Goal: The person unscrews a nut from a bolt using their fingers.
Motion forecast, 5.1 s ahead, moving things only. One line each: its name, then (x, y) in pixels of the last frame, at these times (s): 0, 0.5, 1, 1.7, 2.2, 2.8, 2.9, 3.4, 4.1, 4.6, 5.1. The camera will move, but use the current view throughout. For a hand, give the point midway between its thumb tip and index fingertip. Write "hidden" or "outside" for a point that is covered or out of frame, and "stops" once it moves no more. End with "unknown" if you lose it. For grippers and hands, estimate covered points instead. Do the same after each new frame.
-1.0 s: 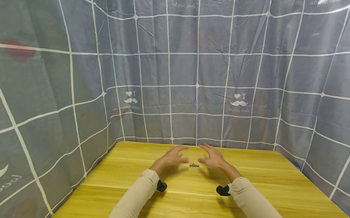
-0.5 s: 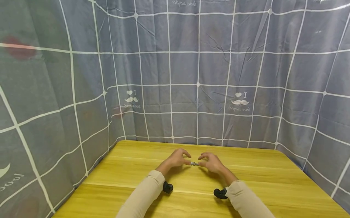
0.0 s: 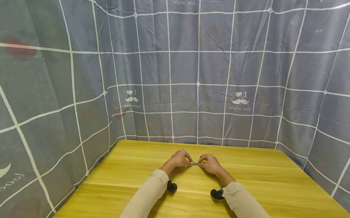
silver metal bolt: (195, 163) (196, 158) (197, 150) (196, 143) (195, 143) stops
small metal nut: (194, 163) (194, 158) (196, 150) (195, 143) stops
left hand: (191, 165) (191, 159) (192, 151) (192, 142) stops
right hand: (197, 165) (197, 159) (198, 150) (197, 142) (194, 142) stops

